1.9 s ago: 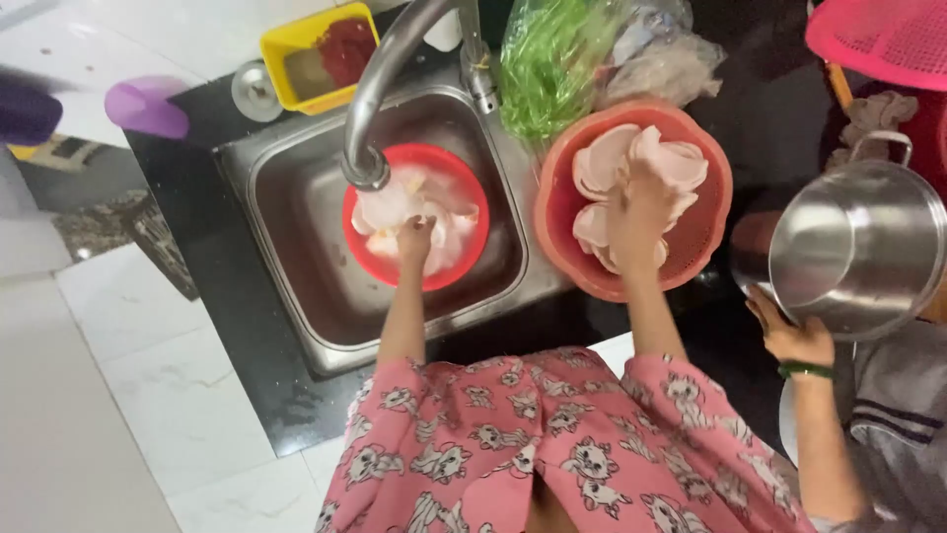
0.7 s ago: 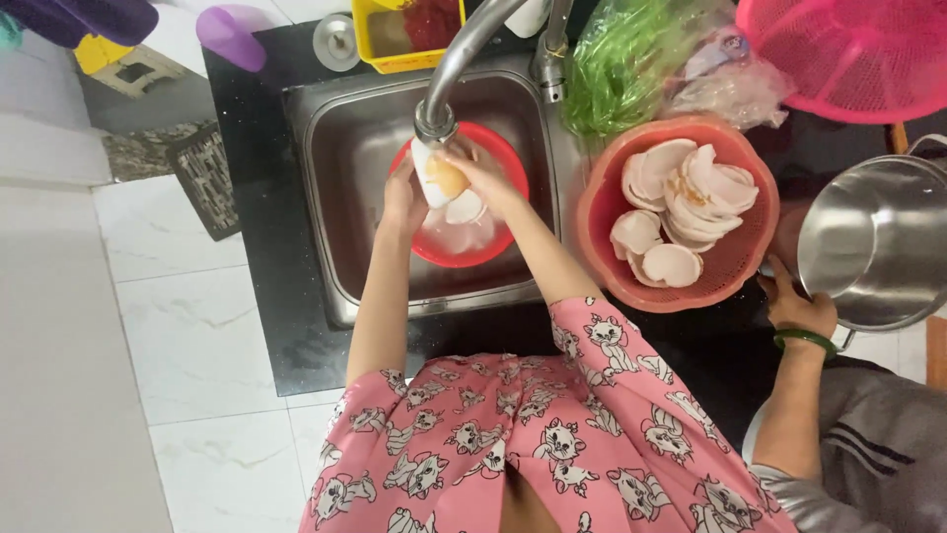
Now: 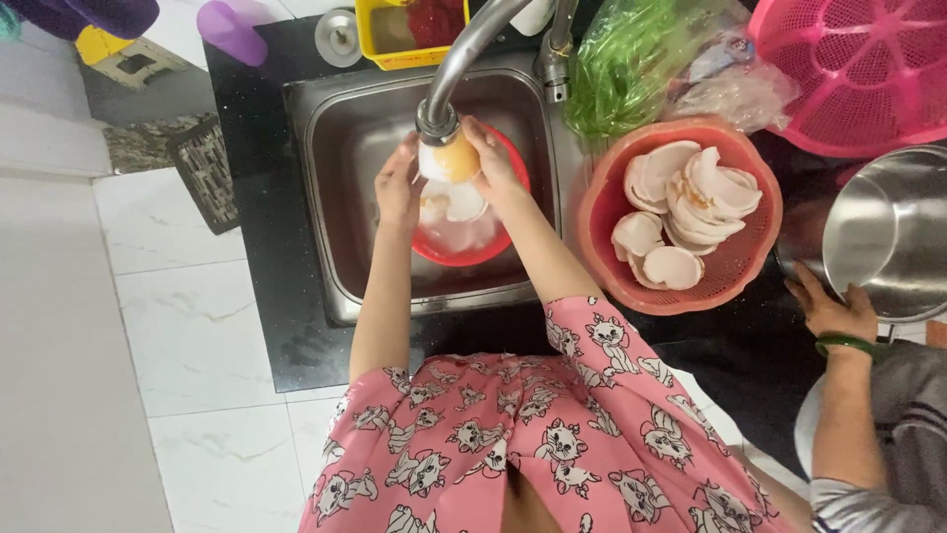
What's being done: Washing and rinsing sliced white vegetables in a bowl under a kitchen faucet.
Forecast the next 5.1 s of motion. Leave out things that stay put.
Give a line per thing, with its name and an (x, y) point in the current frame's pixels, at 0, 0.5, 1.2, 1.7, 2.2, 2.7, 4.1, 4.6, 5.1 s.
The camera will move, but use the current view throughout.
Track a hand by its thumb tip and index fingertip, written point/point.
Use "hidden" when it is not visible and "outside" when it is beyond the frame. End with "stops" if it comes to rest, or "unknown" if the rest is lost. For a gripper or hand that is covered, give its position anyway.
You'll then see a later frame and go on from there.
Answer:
large white coconut slice with jagged edge: (448, 158) (426, 140) (436, 163) (445, 158) (442, 167) (439, 167) (442, 171) (443, 184) (628, 172)
left hand: (408, 144)/(412, 137) (377, 222)/(373, 228) (391, 207)/(350, 184) (434, 161)/(427, 148) (440, 159)/(420, 163) (429, 169)/(422, 162) (422, 157)/(423, 163) (428, 178)/(427, 160) (441, 238)/(444, 228)
right hand: (463, 118)/(463, 114) (445, 157)/(443, 167) (457, 187)/(467, 191) (519, 151)/(514, 147) (529, 98)/(546, 97) (533, 99)/(555, 108) (448, 178)/(452, 150) (464, 188)/(436, 167) (642, 178)/(657, 177)

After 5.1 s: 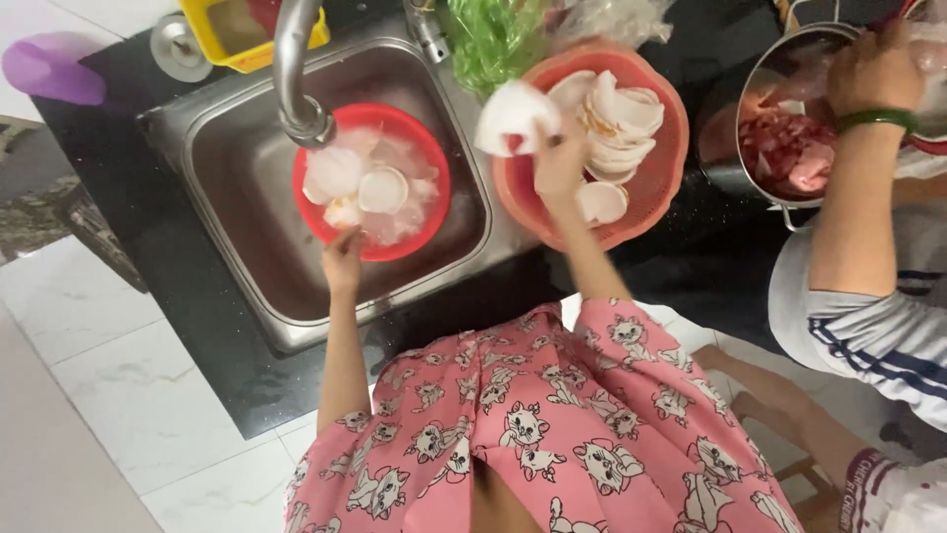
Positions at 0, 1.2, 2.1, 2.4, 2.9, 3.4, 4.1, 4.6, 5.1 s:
large white coconut slice with jagged edge: (516, 118) (624, 91) stops
white curved coconut slice: hidden (352, 204) (322, 161) (325, 159) (324, 151) (332, 149) (353, 159) (350, 155) (350, 142)
metal faucet handle: (432, 40) (432, 40) (425, 34) (422, 21) (426, 20) (428, 22) (420, 31) stops
left hand: (359, 236)/(359, 225) (368, 191)/(357, 188) (308, 161)/(312, 162) (306, 150)/(316, 156) (312, 157)/(320, 166) (315, 152)/(328, 156) (335, 153)/(341, 158) (332, 155)/(339, 153) (332, 155)/(340, 137)
right hand: (535, 121)/(549, 116) (484, 211)/(474, 203) (410, 51)/(458, 27) (415, 50)/(430, 50) (430, 61)/(430, 52) (428, 60)/(433, 56) (352, 142)/(355, 137) (351, 152)/(350, 125) (342, 92)/(334, 123)

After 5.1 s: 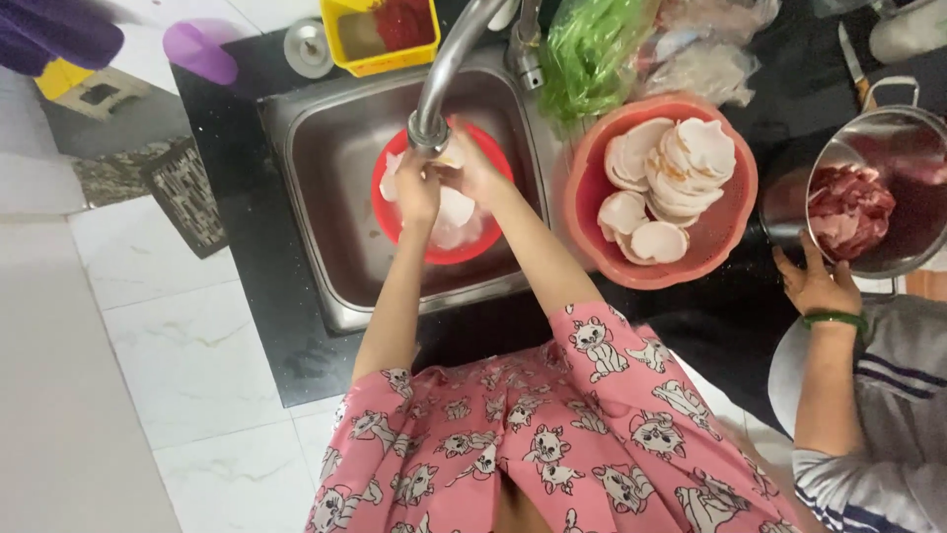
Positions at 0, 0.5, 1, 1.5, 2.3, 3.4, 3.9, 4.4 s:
white curved coconut slice: (445, 155) (444, 150) (448, 155) (458, 200) (639, 149) (630, 150) stops
rounded white coconut slice: (456, 207) (456, 207) (456, 207) (456, 207) (456, 207) (443, 173) stops
left hand: (427, 164)/(436, 150) (427, 147)/(416, 136) (448, 173)/(452, 155) (412, 223)/(418, 219) (429, 231)/(432, 226) (430, 184)/(421, 181) (416, 160)/(423, 164) (420, 164)/(421, 162)
right hand: (450, 111)/(430, 136) (439, 132)/(441, 123) (457, 125)/(450, 153) (455, 178)/(456, 167) (646, 173)/(651, 177) (442, 164)/(458, 143) (432, 161)/(438, 147) (437, 159)/(440, 150)

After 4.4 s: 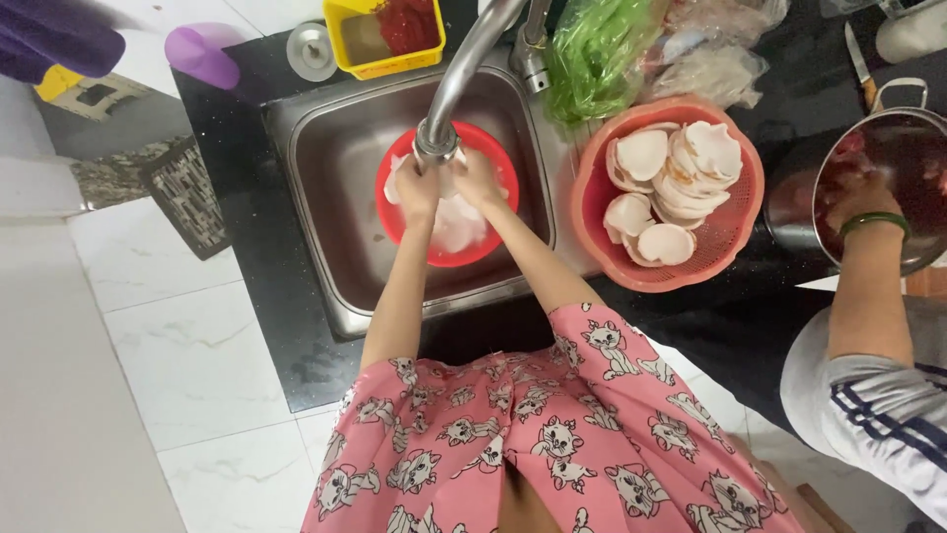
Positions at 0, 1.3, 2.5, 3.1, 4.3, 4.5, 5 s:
rounded white coconut slice: (447, 172) (455, 170) (429, 165) (437, 169) stops
left hand: (429, 166)/(429, 164) (446, 185)/(457, 167) (416, 164)/(400, 153) (426, 174)/(408, 159) (437, 172)/(410, 155) stops
right hand: (446, 161)/(449, 153) (453, 127)/(444, 144) (437, 168)/(439, 154) (426, 177)/(437, 154) (454, 140)/(446, 150) (437, 161)/(445, 157) (436, 168)/(445, 162)

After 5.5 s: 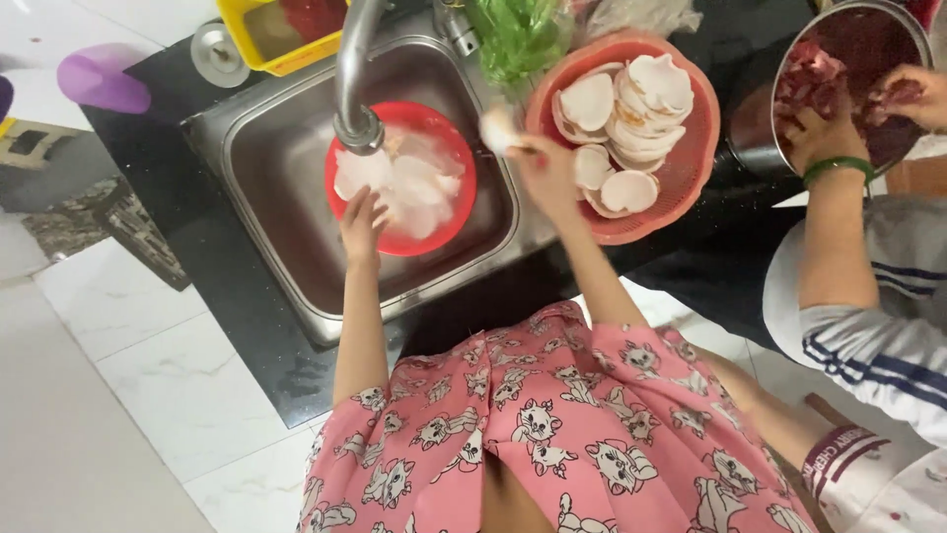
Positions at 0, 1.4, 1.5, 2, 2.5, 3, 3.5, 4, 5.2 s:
rounded white coconut slice: (500, 132) (585, 95) stops
oval white coconut slice: hidden (405, 198) (392, 184) (396, 134) (389, 156) (382, 154) (382, 156) (384, 155) (371, 152)
left hand: (373, 196)/(366, 187) (393, 181)/(393, 187) (372, 163)/(371, 166) (409, 175)/(413, 165) (360, 143)/(365, 147) (372, 153)/(365, 144) (381, 154)/(370, 135) (364, 139)/(369, 162) (382, 152)/(342, 128)
right hand: (506, 150)/(518, 137) (515, 233)/(498, 223) (484, 214)/(468, 207) (395, 135)/(405, 110) (387, 139)/(391, 144) (382, 140)/(380, 123) (387, 134)/(404, 163) (384, 129)/(387, 110) (374, 140)/(375, 130)

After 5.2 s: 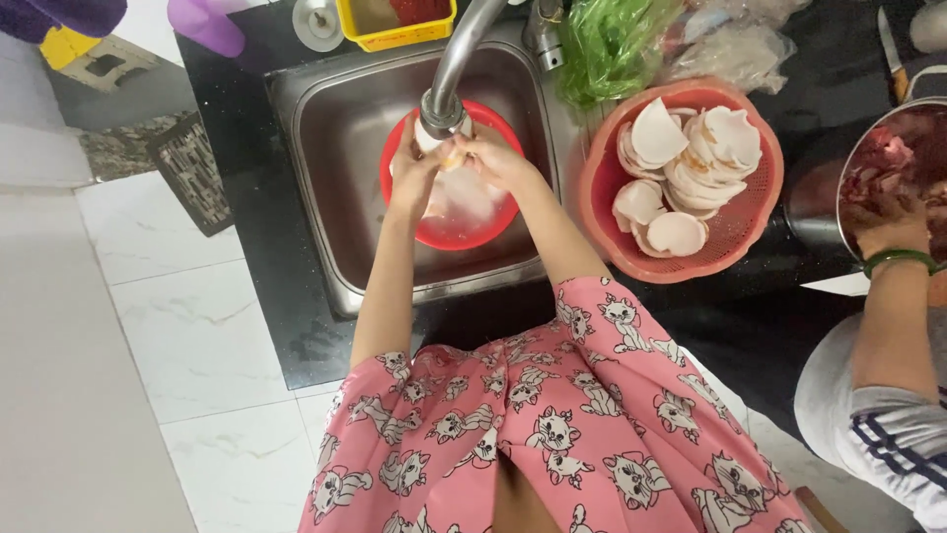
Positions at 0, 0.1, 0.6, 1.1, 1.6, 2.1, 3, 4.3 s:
oval white coconut slice: (442, 141) (449, 149) (459, 151) (519, 142) (654, 128) stops
thin white coconut slice: hidden hidden hidden hidden hidden hidden (468, 121) (450, 149)
left hand: (455, 142)/(420, 113) (424, 123)/(429, 116) (432, 123)/(432, 157) (419, 114)/(433, 107) (432, 186)/(432, 183) (439, 225)/(433, 181) (462, 147)/(457, 136) (445, 152)/(439, 160)
right hand: (446, 131)/(447, 122) (448, 132)/(446, 125) (477, 97)/(469, 134) (510, 165)/(518, 150) (631, 160)/(644, 131) (606, 229)/(596, 212) (465, 108)/(468, 105) (468, 102)/(463, 119)

